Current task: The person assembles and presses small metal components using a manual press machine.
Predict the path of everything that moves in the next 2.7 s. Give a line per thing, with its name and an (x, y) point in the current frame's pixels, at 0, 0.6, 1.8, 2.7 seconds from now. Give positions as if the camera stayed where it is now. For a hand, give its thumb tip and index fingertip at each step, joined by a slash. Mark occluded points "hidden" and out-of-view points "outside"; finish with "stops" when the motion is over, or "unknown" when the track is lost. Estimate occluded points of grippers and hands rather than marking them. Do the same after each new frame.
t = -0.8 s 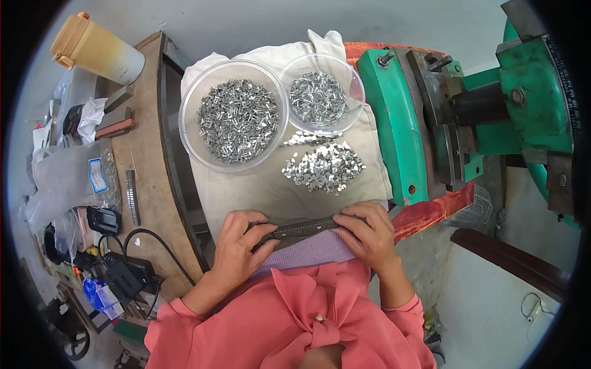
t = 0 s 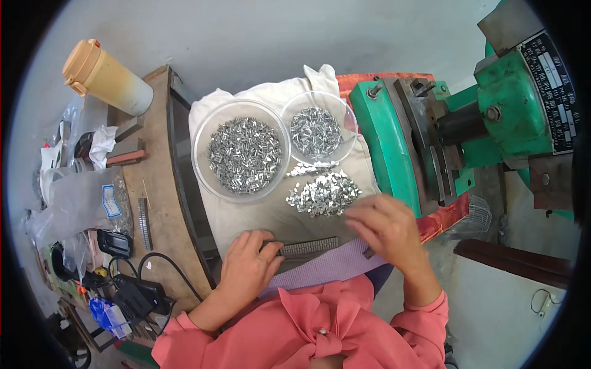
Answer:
left hand: (278, 261)/(278, 246) (282, 258)/(282, 239) (323, 138)/(319, 123) (314, 127)/(309, 127)
right hand: (351, 224)/(351, 213) (307, 136)/(305, 131) (327, 125)/(324, 129) (324, 125)/(315, 125)

